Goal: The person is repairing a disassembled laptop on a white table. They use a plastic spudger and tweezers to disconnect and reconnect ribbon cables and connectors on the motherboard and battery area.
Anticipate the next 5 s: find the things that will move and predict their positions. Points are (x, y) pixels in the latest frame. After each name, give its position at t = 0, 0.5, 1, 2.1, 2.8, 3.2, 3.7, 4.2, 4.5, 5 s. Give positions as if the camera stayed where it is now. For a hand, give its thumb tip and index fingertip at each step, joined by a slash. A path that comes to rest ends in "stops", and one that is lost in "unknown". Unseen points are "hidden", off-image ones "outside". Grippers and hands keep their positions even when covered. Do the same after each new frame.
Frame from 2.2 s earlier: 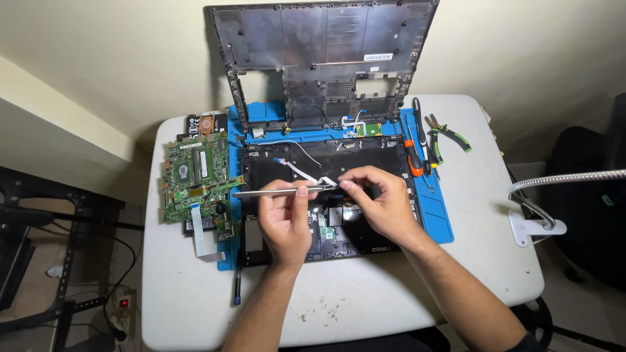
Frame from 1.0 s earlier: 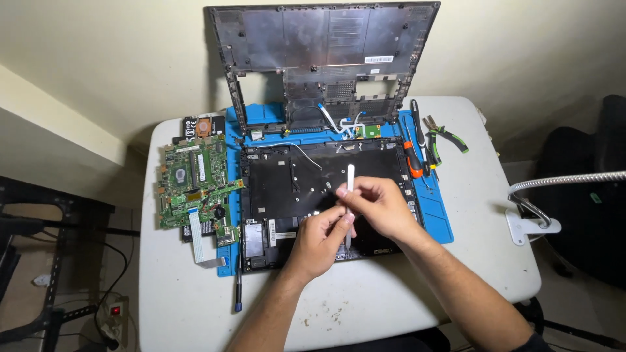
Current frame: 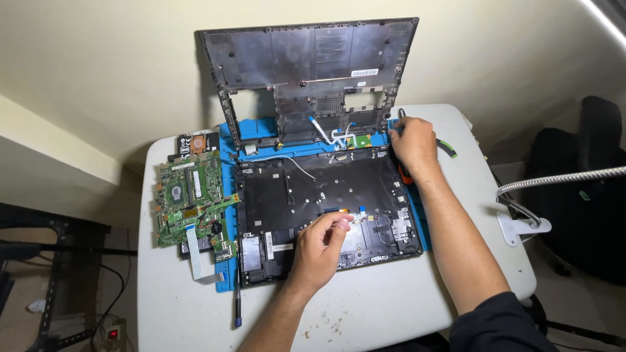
black and white toothbrush: (403, 117) (405, 121) (408, 117) (249, 212) (262, 194) (254, 196) (240, 202) (242, 210) (241, 209) (270, 194)
left hand: (342, 220)/(353, 218) (346, 224)/(355, 224) (346, 223)/(354, 225) (235, 239)/(230, 224) (256, 229)/(255, 201) (247, 231)/(249, 199) (241, 240)/(232, 212) (250, 251)/(236, 225) (246, 250)/(234, 221) (267, 234)/(266, 203)
right hand: (394, 132)/(398, 127) (408, 128)/(409, 126) (408, 123)/(410, 113) (310, 218)/(303, 190) (320, 192)/(314, 173) stops

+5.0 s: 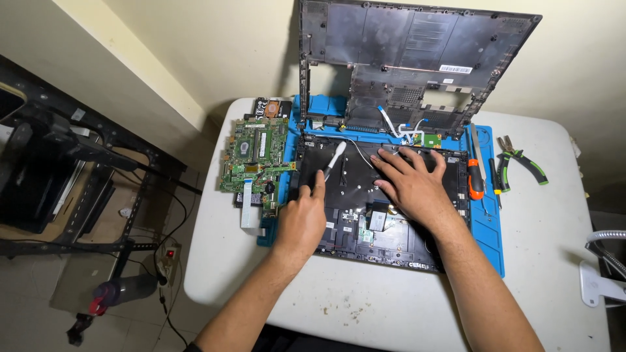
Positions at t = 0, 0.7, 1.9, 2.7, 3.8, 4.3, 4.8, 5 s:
black and white toothbrush: (326, 171) (325, 169) (297, 150) (327, 148) (349, 148) (368, 155) (355, 150) (350, 151)
left hand: (313, 207)/(320, 178) (308, 195)/(317, 173) (272, 163)/(288, 154) (296, 153)/(316, 147) (319, 155)/(338, 149) (336, 158)/(357, 154) (323, 154)/(344, 150) (320, 159)/(341, 155)
right hand: (376, 181)/(375, 163) (377, 182)/(375, 163) (420, 193)/(419, 179) stops

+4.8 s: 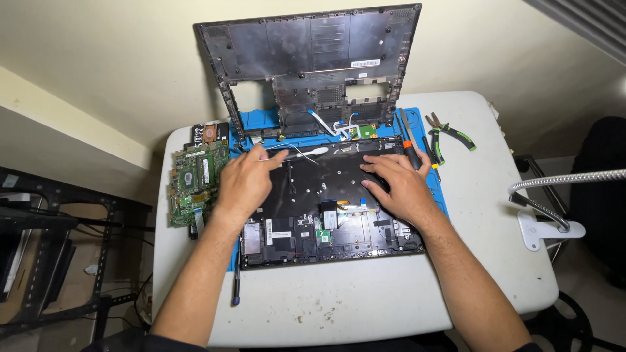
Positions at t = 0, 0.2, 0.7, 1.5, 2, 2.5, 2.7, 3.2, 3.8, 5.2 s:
black and white toothbrush: (294, 156) (291, 158) (304, 186) (265, 209) (257, 228) (270, 232) (278, 250) (268, 230) (271, 235) (279, 239)
left hand: (264, 167)/(284, 158) (262, 172)/(283, 164) (271, 197)/(294, 189) (229, 227)/(251, 216) (217, 243)/(244, 233) (232, 243)/(257, 236) (237, 254)/(262, 249) (231, 243)/(255, 235) (236, 248)/(259, 239) (242, 252)/(263, 247)
right hand: (364, 181)/(363, 171) (363, 181)/(363, 170) (374, 170)/(369, 166) (372, 172)/(367, 167) (370, 173)/(366, 168) (370, 173)/(366, 167) (369, 174)/(367, 168) (369, 173)/(366, 167) (369, 173)/(366, 168) (326, 222)/(328, 208)

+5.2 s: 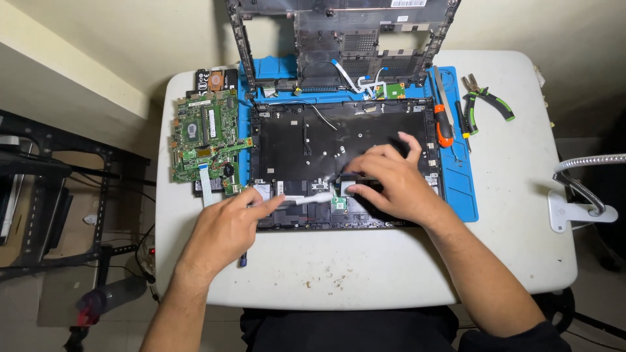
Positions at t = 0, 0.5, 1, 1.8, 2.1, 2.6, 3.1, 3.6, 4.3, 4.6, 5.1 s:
black and white toothbrush: (292, 201) (294, 202) (301, 220) (304, 202) (307, 211) (337, 231) (384, 260) (303, 169) (316, 167) stops
wide black flex cable with grey label: (347, 184) (349, 206) (357, 184) (361, 185) (363, 186) (363, 187) (347, 183) (344, 183) (341, 167) stops
left hand: (253, 213)/(275, 210) (251, 213)/(279, 206) (260, 220)/(284, 219) (266, 207)/(290, 203) (272, 215)/(291, 212) (318, 217)/(320, 205) (363, 224)/(367, 204) (302, 183)/(291, 180) (301, 183)/(295, 181) stops
right hand: (346, 187)/(349, 172) (353, 226)/(357, 226) (372, 185)/(372, 185) (390, 187)/(399, 187) (390, 187)/(401, 189) (390, 189)/(400, 191) (374, 186)/(387, 183) (343, 191)/(351, 188) (349, 187)/(345, 187) stops

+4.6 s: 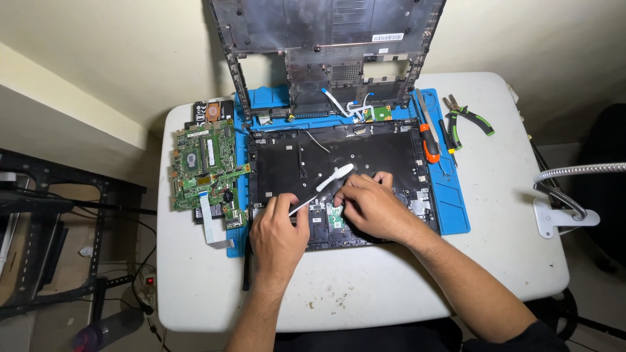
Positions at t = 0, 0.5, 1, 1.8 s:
black and white toothbrush: (317, 191) (316, 190) (318, 191) (277, 181)
left hand: (303, 206)/(297, 203) (302, 206)/(297, 203) (304, 208)/(297, 204) (277, 203)/(271, 198)

